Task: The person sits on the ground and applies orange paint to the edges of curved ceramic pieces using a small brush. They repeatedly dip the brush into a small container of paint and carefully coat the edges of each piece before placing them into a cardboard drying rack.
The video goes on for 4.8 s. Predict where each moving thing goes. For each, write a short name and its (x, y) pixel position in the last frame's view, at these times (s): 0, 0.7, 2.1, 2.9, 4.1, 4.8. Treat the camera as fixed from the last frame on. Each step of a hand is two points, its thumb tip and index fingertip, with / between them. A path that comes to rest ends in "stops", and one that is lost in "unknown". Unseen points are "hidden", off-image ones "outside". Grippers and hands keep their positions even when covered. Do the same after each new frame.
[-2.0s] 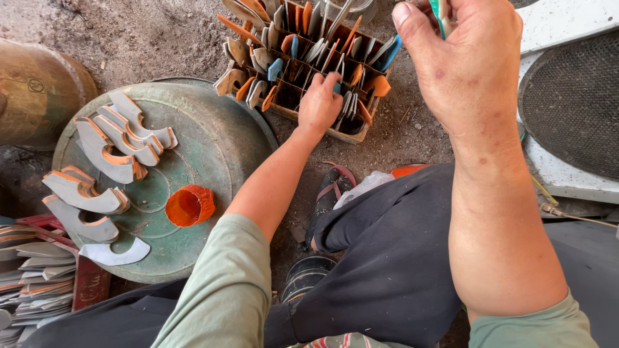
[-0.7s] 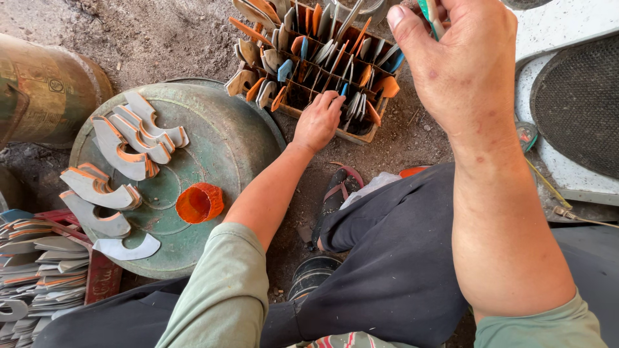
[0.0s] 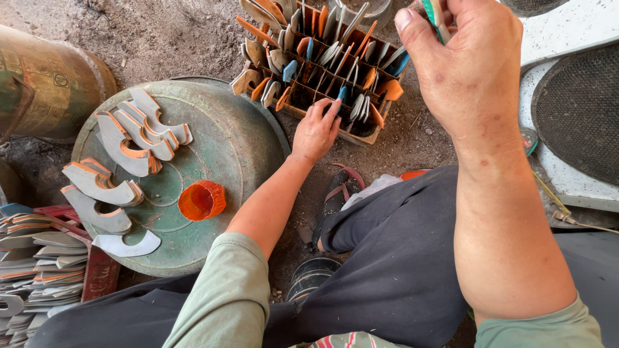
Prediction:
paint-stained green toothbrush: (433, 15) (427, 12) (222, 147) (136, 174) (155, 290) (125, 288)
off-white curved notched piece: hidden hidden hidden hidden (104, 278) (32, 298)
pale gray curved notched piece: hidden hidden hidden hidden (124, 297) (73, 300)
left hand: (337, 120)/(339, 99) (341, 111)/(336, 99) (43, 303)/(76, 280) (2, 279)/(25, 266) (127, 309)/(131, 299) (57, 317)/(42, 302)
right hand: (409, 21)/(427, 27) (408, 20)/(417, 18) (216, 181)/(236, 179) (159, 181)/(144, 155) (170, 305)/(153, 284) (116, 326)/(99, 300)

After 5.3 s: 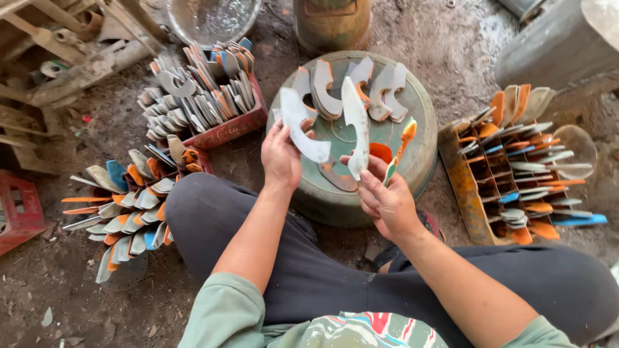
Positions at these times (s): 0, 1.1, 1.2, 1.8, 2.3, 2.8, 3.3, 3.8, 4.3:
paint-stained green toothbrush: (399, 155) (382, 154) (375, 155) (382, 151) (395, 149) (400, 150) (410, 133) (386, 154) (389, 161)
off-white curved notched piece: (356, 121) (343, 136) (341, 136) (336, 129) (343, 128) (347, 128) (286, 87) (316, 100) (318, 94)
pale gray curved notched piece: (296, 126) (322, 120) hidden hidden hidden hidden hidden hidden hidden
left hand: (292, 129)/(295, 111) (305, 114)/(351, 104) (309, 111)/(350, 100) (311, 114)/(328, 85) (316, 116)/(342, 92) (330, 132)/(354, 103) (280, 99)/(281, 72) (308, 103)/(322, 92) (307, 99)/(319, 81)
right hand: (366, 172)/(355, 156) (366, 173)/(360, 183) (362, 174)/(356, 184) (358, 169)/(355, 172) (362, 172)/(361, 166) (366, 175)/(364, 168) (405, 155)/(412, 150) (397, 154)/(398, 154) (402, 157)/(411, 170)

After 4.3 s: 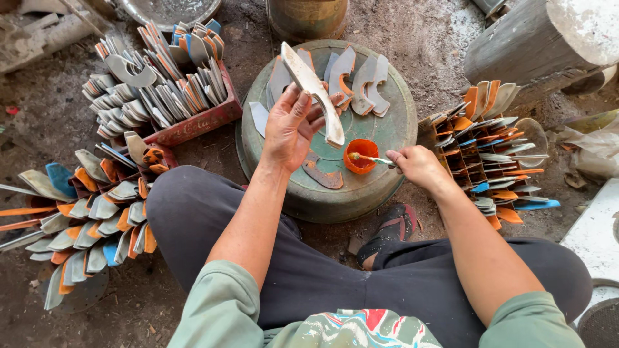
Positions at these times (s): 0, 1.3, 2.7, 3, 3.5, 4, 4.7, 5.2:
paint-stained green toothbrush: (375, 159) (405, 154) (397, 153) (408, 150) (357, 158) (348, 158) (360, 160) (358, 163)
off-white curved notched piece: (313, 89) (315, 76) (310, 128) (315, 131) (323, 137) (325, 141) (314, 138) (308, 135)
left hand: (302, 94)/(313, 74) (322, 103)/(302, 59) (303, 149)/(283, 110) (313, 158)/(296, 119) (330, 159)/(313, 127) (331, 164)/(314, 135) (322, 162)/(305, 136) (315, 158)/(295, 129)
right hand: (388, 156)/(395, 168) (409, 170)/(405, 171) (411, 161)/(401, 170) (413, 162)/(400, 167) (374, 176)/(370, 179) (362, 178)/(363, 179) (367, 178)/(370, 179) (370, 185)/(374, 183)

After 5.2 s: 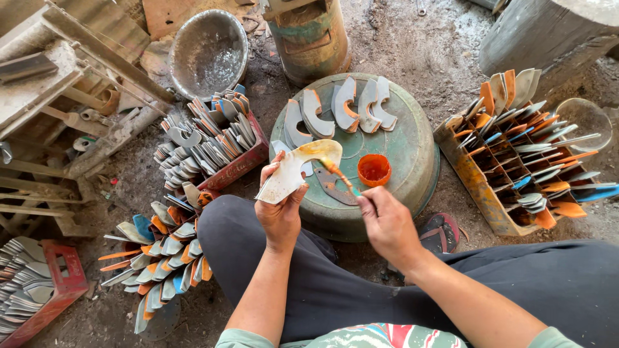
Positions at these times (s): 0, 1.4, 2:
paint-stained green toothbrush: (347, 183) (339, 196) (378, 149)
off-white curved notched piece: (294, 166) (316, 188) (315, 195)
left hand: (304, 185)/(282, 164) (302, 193)/(292, 153) (298, 188)/(314, 170)
right hand: (361, 200)/(366, 199) (355, 211)/(359, 205) (392, 165)/(396, 165)

